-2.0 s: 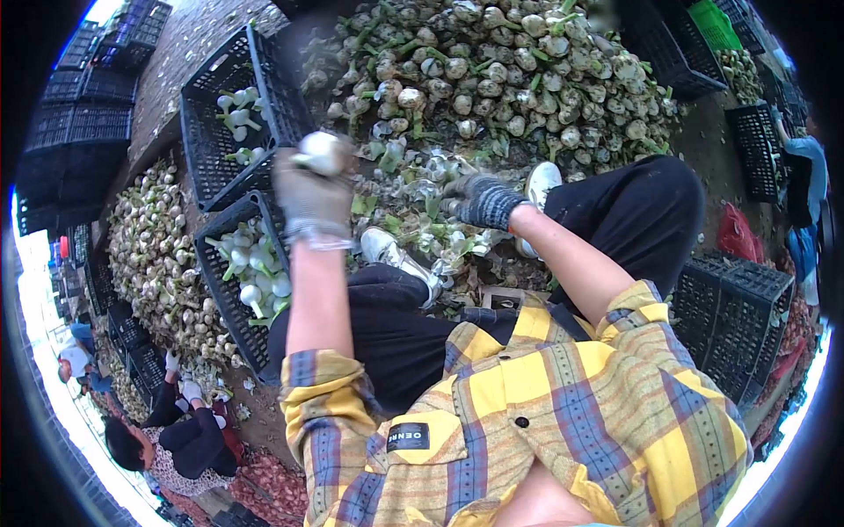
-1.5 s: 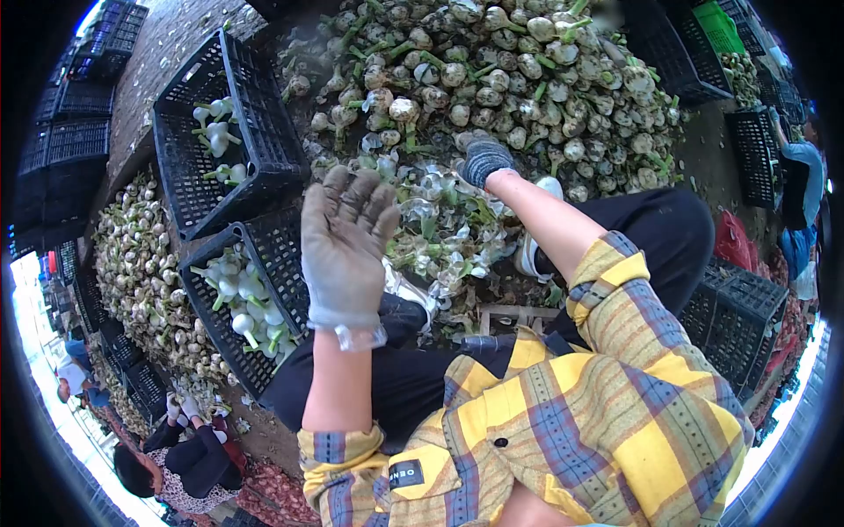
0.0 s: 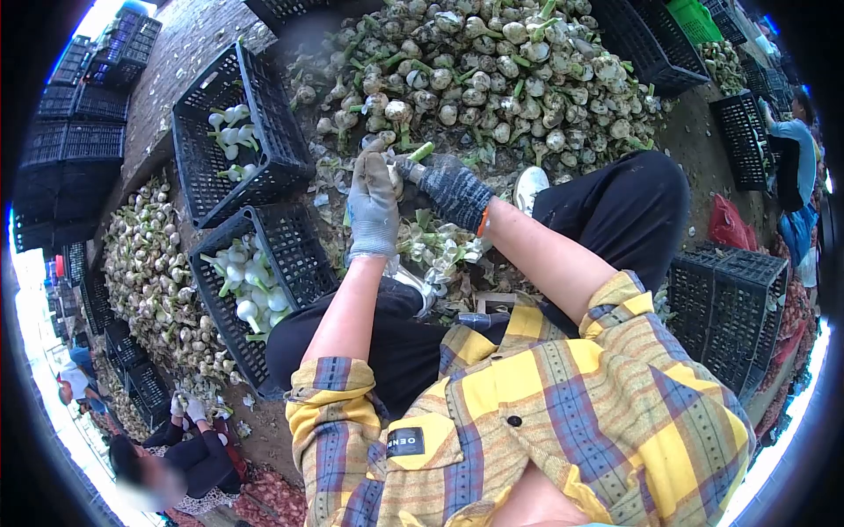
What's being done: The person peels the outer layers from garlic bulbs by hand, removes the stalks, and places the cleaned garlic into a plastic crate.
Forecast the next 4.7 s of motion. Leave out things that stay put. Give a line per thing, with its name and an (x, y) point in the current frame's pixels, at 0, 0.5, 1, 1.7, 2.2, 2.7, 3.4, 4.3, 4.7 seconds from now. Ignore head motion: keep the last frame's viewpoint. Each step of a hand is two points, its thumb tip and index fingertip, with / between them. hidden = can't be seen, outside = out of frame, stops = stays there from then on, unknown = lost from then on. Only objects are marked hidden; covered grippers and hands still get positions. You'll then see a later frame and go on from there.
left hand: (376, 155)/(386, 144) (377, 153)/(390, 147) (372, 152)/(390, 151) (356, 150)/(392, 150) (400, 153)/(390, 148) (393, 152)/(400, 156) (380, 153)/(380, 152) (362, 149)/(393, 159) (380, 154)/(394, 162)
right hand: (400, 165)/(394, 174) (407, 170)/(402, 178) (409, 173)/(400, 173) (401, 169)/(392, 167) (418, 158)/(416, 156) (420, 156)/(413, 158) (415, 161)/(404, 160) (400, 170)/(390, 172) (397, 177)/(402, 182)

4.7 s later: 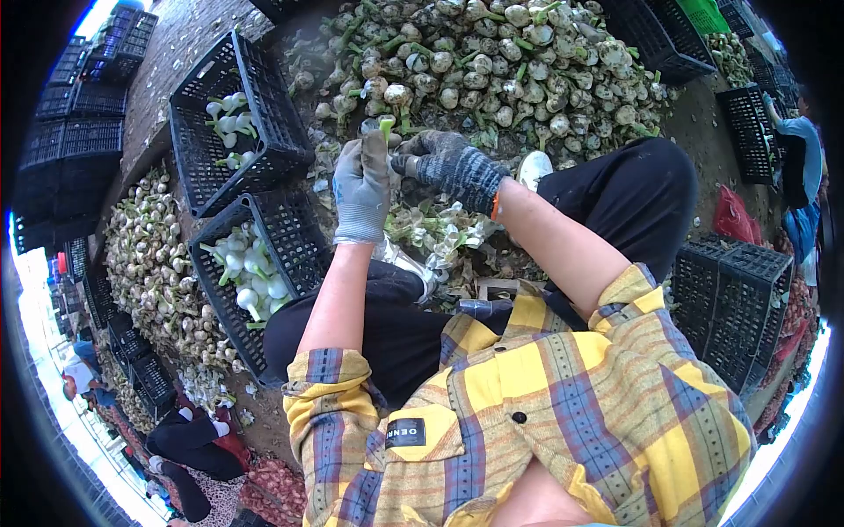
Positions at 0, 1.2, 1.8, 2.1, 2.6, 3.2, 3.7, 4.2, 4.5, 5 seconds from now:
garlic bulb with green stalk: (388, 161) (381, 166) (370, 157) (378, 166) (380, 165) (367, 164) (239, 150) (250, 146) stops
garlic bulb with ragged stalk: (397, 95) (397, 95) (397, 95) (397, 95) (397, 95) (397, 95) (397, 95) (397, 95) (378, 88) (369, 144)
left hand: (376, 138)/(391, 146) (356, 133)/(389, 134) (344, 131)/(354, 128) (356, 129)/(364, 117) (364, 132)/(371, 123) (325, 134)/(353, 128) (206, 177)/(237, 148) (315, 136)/(344, 122) (322, 133)/(351, 122) (337, 124)/(352, 125)
right hand: (394, 161)/(399, 166) (390, 163)/(381, 161) (422, 130)/(418, 130) (395, 145)/(382, 154) (394, 165)/(389, 166) (409, 158)/(405, 161) (418, 180)/(415, 186) (400, 98)/(411, 105) (387, 82)/(386, 87) (371, 159)/(375, 136)

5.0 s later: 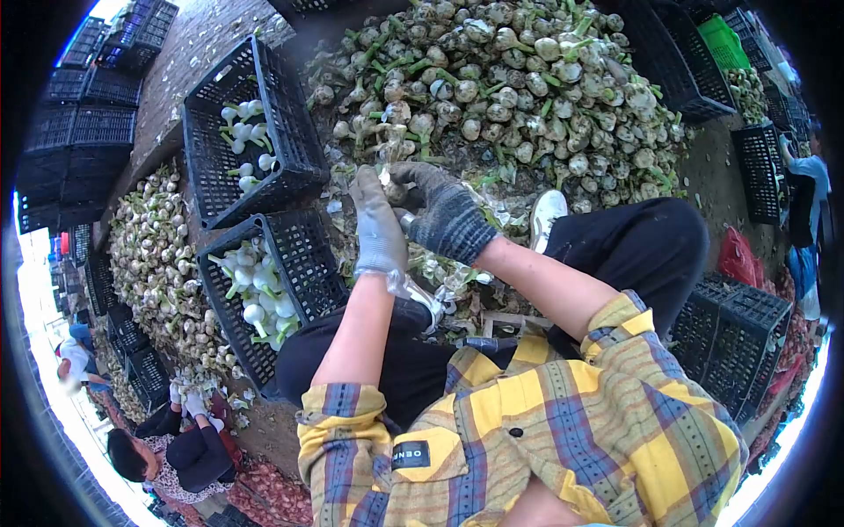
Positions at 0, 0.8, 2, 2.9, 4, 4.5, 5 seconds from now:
garlic bulb with ragged stalk: (393, 188) (418, 197) (415, 192) (419, 197) (407, 220) (410, 202) (412, 210)
left hand: (362, 167)/(375, 164) (402, 182)/(404, 161) (418, 181)/(409, 173) (405, 185)/(414, 179) (385, 181)/(417, 190) (391, 177)/(400, 171) (396, 177)/(404, 171)
right hand: (395, 207)/(400, 181) (425, 189)/(423, 203) (442, 180)/(435, 172) (450, 181)/(437, 182) (425, 210)/(410, 213) (445, 188)/(442, 183) (435, 201)/(428, 194)

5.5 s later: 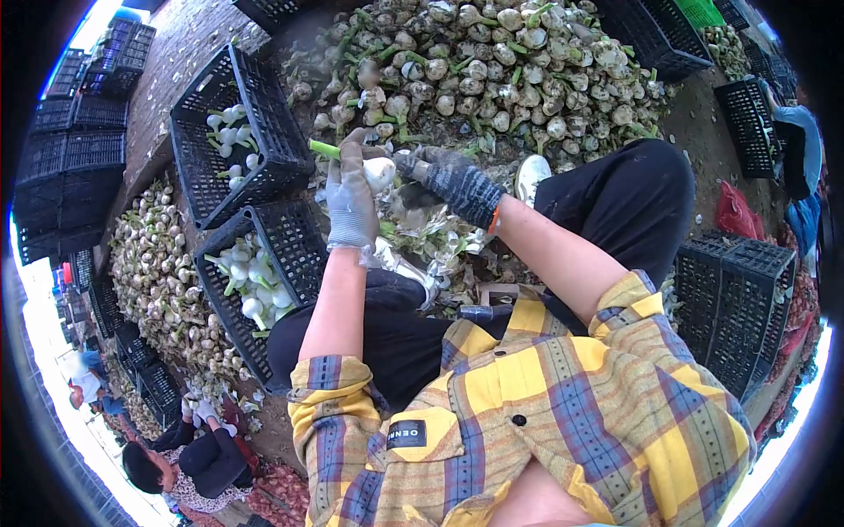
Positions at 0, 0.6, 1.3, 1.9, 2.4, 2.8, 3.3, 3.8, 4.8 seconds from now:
garlic bulb with ragged stalk: (377, 173) (344, 177) hidden hidden hidden hidden hidden hidden hidden
garlic bulb with pale stalk: hidden hidden (478, 57) (465, 83) (384, 160) (387, 161) (388, 163) (385, 162) (391, 156)
left hand: (352, 141)/(365, 135) (305, 157)/(323, 153) (338, 137)/(364, 125) (360, 129)/(377, 127) (360, 149)/(364, 133) (369, 149)/(375, 134) (371, 147)/(379, 135) (353, 142)/(380, 134) (391, 146)/(382, 142)
right hand: (399, 163)/(401, 178) (414, 187)/(415, 189) (471, 79)/(466, 61) (443, 98)/(458, 95) (395, 179)/(390, 160) (398, 161)/(399, 170) (404, 162)/(399, 168) (399, 155)/(391, 168) (411, 144)/(410, 145)

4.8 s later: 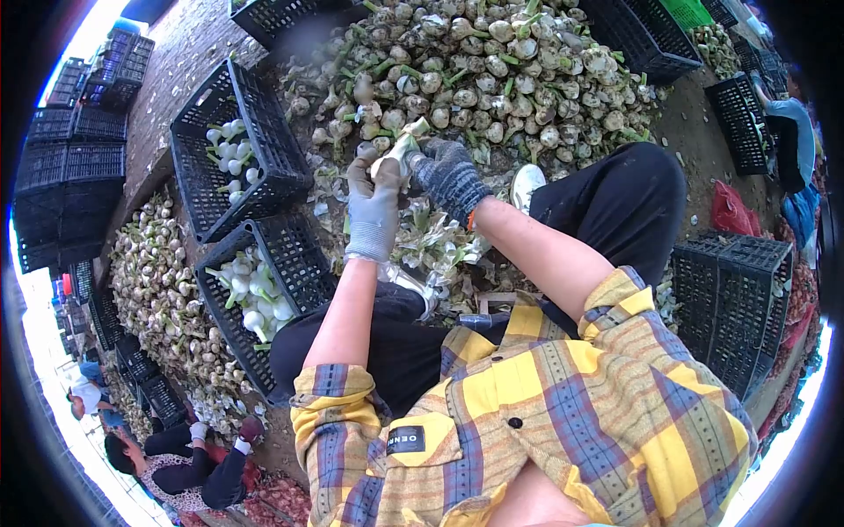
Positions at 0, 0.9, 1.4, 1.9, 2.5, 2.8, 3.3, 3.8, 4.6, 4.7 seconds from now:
garlic bulb with pale stalk: (388, 169) (385, 172) (349, 172) (374, 184) (378, 185) (377, 183) (369, 183) (374, 177) (195, 161) (209, 152)
left hand: (387, 159)/(379, 156) (366, 157)/(383, 154) (326, 161)/(344, 156) (350, 154)/(381, 159) (363, 158)/(383, 161) (352, 152)/(377, 156) (349, 164)/(364, 153) (345, 156)/(359, 155) (194, 200)/(224, 153) (239, 172)/(273, 149)
right hand: (407, 157)/(406, 158) (414, 152)/(401, 156) (450, 124)/(434, 124) (380, 168)/(390, 183) (388, 182)/(396, 193) (399, 176)/(404, 175) (413, 157)/(407, 160) (417, 143)/(419, 140) (438, 179)/(446, 176) (450, 149)/(456, 149)

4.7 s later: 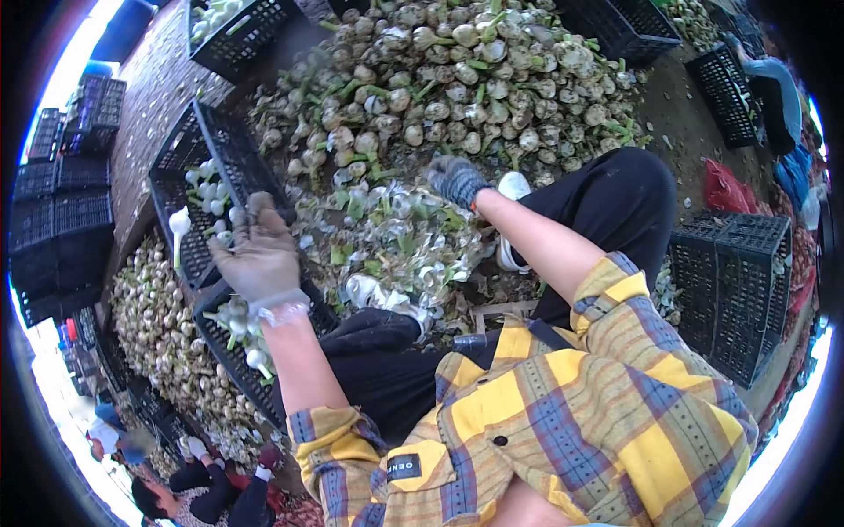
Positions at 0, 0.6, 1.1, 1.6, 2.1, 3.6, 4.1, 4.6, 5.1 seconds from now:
large garlic bulb with thick stalk: hidden (490, 42) (361, 195) (358, 212) (369, 209) (364, 203) (315, 217) (350, 231) (357, 228)
left hand: (212, 238)/(241, 208) (312, 185)/(334, 172) (322, 177)/(351, 169) (333, 193)/(342, 188) (327, 196)/(335, 190) (337, 198)/(351, 186) (284, 208)/(304, 199) (310, 206)/(341, 200) (332, 203)/(339, 196)
right hand: (424, 174)/(431, 171) (479, 47)/(486, 33) (382, 155)/(364, 143) (357, 201)/(368, 193) (379, 209)/(378, 201) (381, 184)/(373, 177) (403, 234)/(393, 204) (349, 212)/(351, 219) (373, 226)/(376, 224)

